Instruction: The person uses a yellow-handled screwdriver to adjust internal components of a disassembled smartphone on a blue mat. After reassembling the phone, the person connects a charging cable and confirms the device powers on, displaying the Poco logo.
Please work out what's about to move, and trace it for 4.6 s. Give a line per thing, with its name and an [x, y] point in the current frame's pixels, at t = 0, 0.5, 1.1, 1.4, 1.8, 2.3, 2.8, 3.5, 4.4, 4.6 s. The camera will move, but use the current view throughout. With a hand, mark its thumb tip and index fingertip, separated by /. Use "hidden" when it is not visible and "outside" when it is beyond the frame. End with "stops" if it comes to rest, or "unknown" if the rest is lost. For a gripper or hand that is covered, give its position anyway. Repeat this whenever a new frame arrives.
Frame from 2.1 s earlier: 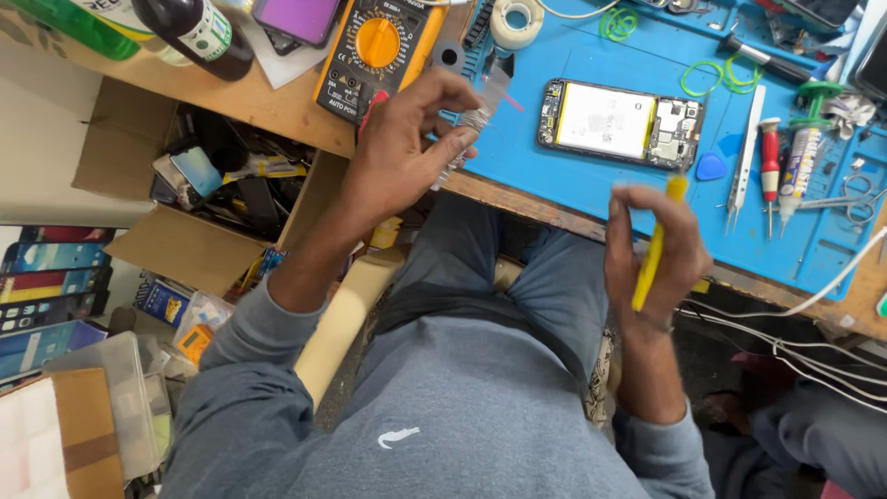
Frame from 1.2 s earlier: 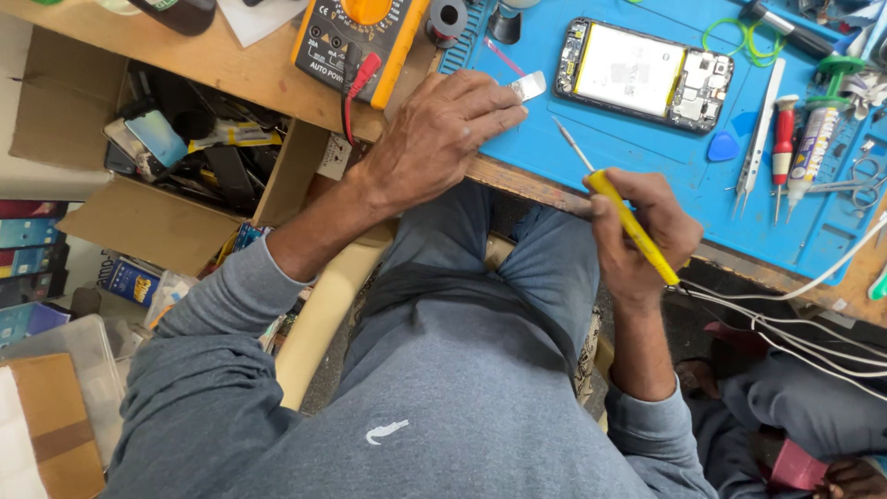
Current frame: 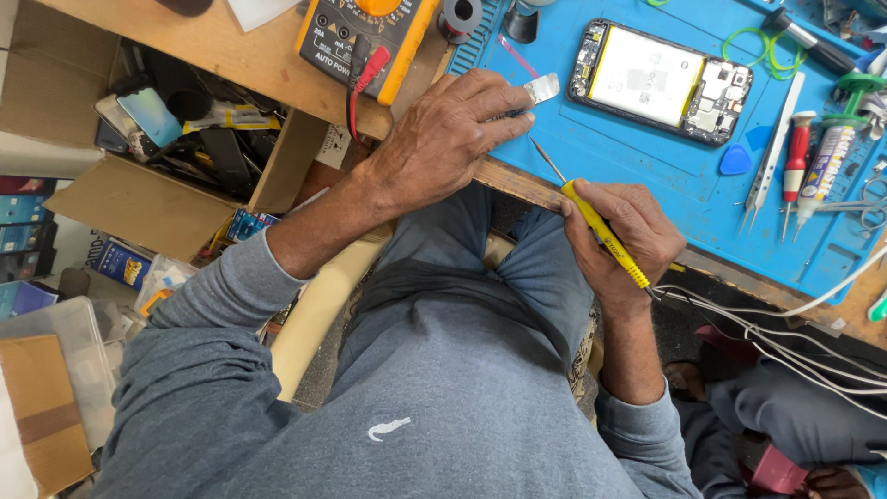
yellow-handled soldering iron: [596, 223] [636, 212] [559, 196] [584, 188] [740, 185] [733, 186] [731, 181] [719, 176] stops
silver metal strip: [521, 98] [554, 80] [477, 70] [475, 46] [506, 17] outside stops
left hand: [502, 136]/[528, 119] [519, 122]/[552, 105] [462, 112]/[493, 95] [454, 94]/[487, 74] [549, 102]/[594, 47] [596, 106]/[681, 43] [603, 114]/[674, 59] [603, 115]/[666, 64] [596, 119]/[658, 70] [596, 121]/[658, 69]
right hand: [570, 195]/[581, 180] [603, 188]/[619, 172] [534, 170]/[544, 153] [555, 166]/[567, 151] [711, 157]/[742, 145] [709, 150]/[724, 148] [701, 145]/[719, 140] [689, 143]/[708, 129] stops

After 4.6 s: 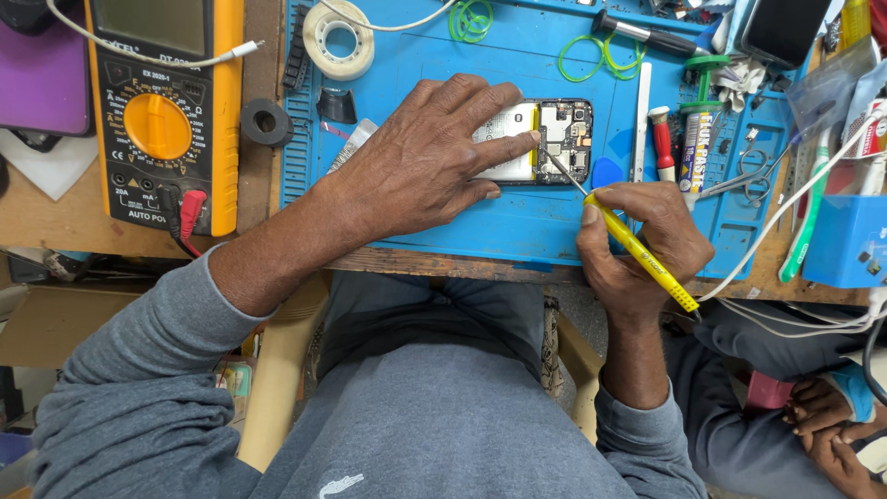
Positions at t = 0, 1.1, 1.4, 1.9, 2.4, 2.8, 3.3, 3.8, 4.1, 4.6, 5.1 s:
yellow-handled soldering iron: [628, 240] [622, 240] [623, 239] [665, 229] [646, 226] [644, 224] [638, 228] [626, 239] [655, 237] [587, 198] [572, 182]
left hand: [491, 198]/[535, 137] [491, 199]/[535, 138] [490, 199]/[534, 138] [476, 207]/[516, 133] [484, 216]/[520, 155] [496, 216]/[531, 155] [519, 226]/[534, 155] [516, 227]/[529, 154] [511, 227]/[530, 156] [507, 224]/[530, 153] [497, 228]/[535, 151]
right hand: [590, 201]/[602, 194] [587, 202]/[598, 192] [588, 204]/[599, 197] [628, 191]/[641, 191] [608, 187]/[617, 187] [607, 187]/[618, 179] [603, 191]/[615, 184] [590, 201]/[601, 194] [619, 189]/[634, 169] [551, 198]/[562, 163] [556, 183]/[548, 146]

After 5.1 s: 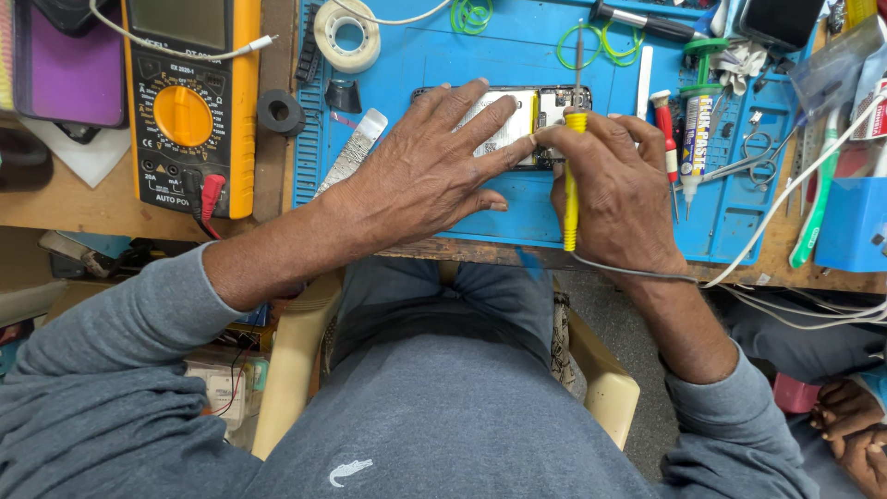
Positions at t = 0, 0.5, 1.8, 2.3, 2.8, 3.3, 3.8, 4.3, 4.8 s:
yellow-handled soldering iron: [572, 164] [680, 231] [607, 231] stops
left hand: [501, 211]/[535, 133] [508, 204]/[538, 139] [499, 185]/[537, 138] stops
right hand: [558, 166]/[548, 128] [660, 194]/[665, 160] [577, 199]/[588, 180] stops

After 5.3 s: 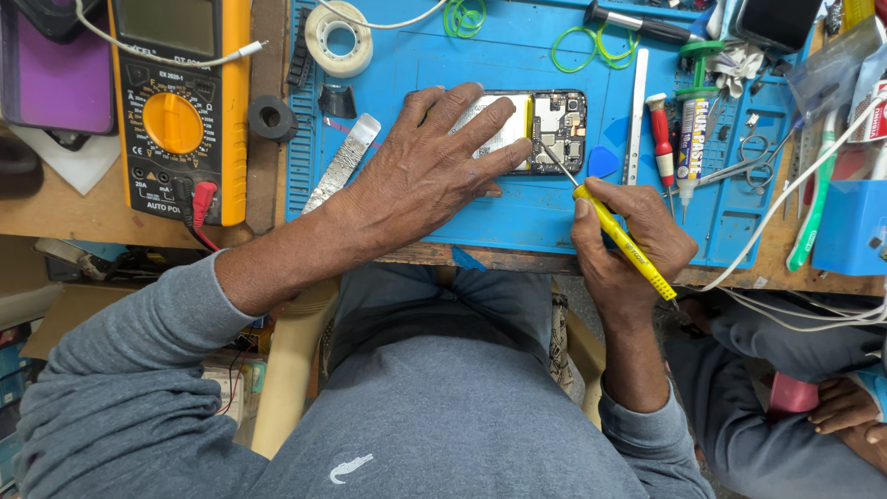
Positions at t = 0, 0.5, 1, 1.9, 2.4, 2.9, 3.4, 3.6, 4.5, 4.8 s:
yellow-handled soldering iron: [614, 230] [625, 227] [630, 228] [603, 180] [571, 180] [606, 183] [601, 180] [601, 179] [660, 211] [663, 236]
left hand: [494, 189]/[532, 141] [487, 194]/[523, 143] [490, 197]/[530, 147] [475, 205]/[528, 154] [468, 205]/[511, 158] [471, 205]/[511, 159] [472, 202]/[514, 157] [476, 203]/[520, 155] [495, 197]/[532, 143] [495, 196]/[531, 142]
right hand: [582, 198]/[594, 180] [594, 196]/[603, 179] [599, 194]/[612, 172] [567, 174]/[579, 133] [540, 180]/[542, 139] [579, 173]/[581, 146] [572, 173]/[577, 136] [571, 174]/[577, 136] [636, 192]/[648, 158] [641, 208]/[654, 162]

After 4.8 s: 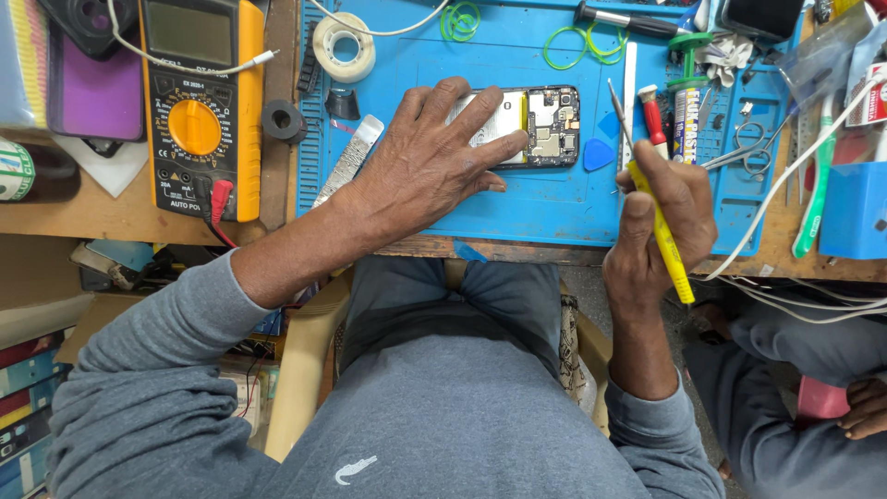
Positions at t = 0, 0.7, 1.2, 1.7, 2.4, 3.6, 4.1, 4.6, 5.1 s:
yellow-handled soldering iron: [657, 218] [611, 220] [605, 215] [604, 215] [614, 217] [625, 213] [616, 213] stops
right hand: [633, 191]/[645, 147] [574, 184]/[584, 173] [569, 184]/[580, 170] [566, 183]/[577, 171] [577, 183]/[589, 171] [587, 179]/[597, 165] [580, 179]/[590, 169] stops

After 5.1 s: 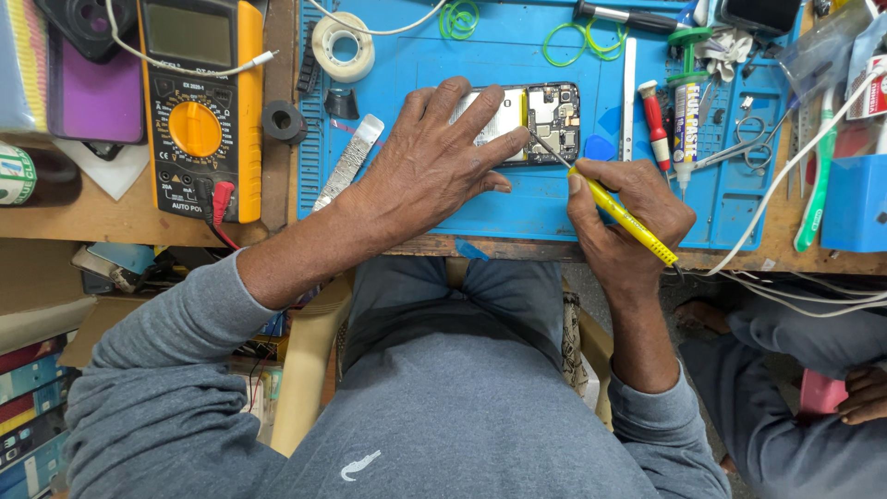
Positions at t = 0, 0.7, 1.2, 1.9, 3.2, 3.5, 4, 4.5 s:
yellow-handled soldering iron: [611, 207] [614, 203] [620, 204] [610, 206] [641, 199] [641, 198] [640, 199] [634, 201]
right hand: [575, 174]/[584, 160] [576, 174]/[587, 162] [581, 172]/[592, 160] [573, 174]/[583, 162] [603, 165]/[612, 156] [602, 167]/[610, 155] stops

